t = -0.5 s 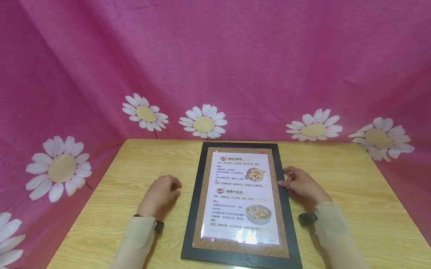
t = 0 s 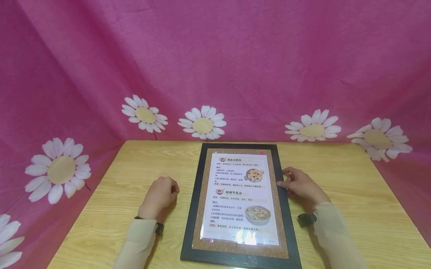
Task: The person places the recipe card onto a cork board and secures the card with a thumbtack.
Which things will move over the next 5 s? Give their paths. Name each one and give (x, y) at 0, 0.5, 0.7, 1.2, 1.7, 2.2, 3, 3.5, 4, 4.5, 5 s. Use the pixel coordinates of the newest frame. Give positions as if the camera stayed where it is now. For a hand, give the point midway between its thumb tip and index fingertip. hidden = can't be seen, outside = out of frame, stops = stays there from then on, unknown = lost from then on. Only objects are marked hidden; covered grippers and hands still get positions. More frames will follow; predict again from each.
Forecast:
small clear thumbtack: hidden hidden (189, 193) (202, 193) (242, 200) (277, 233) hidden hidden hidden hidden hidden

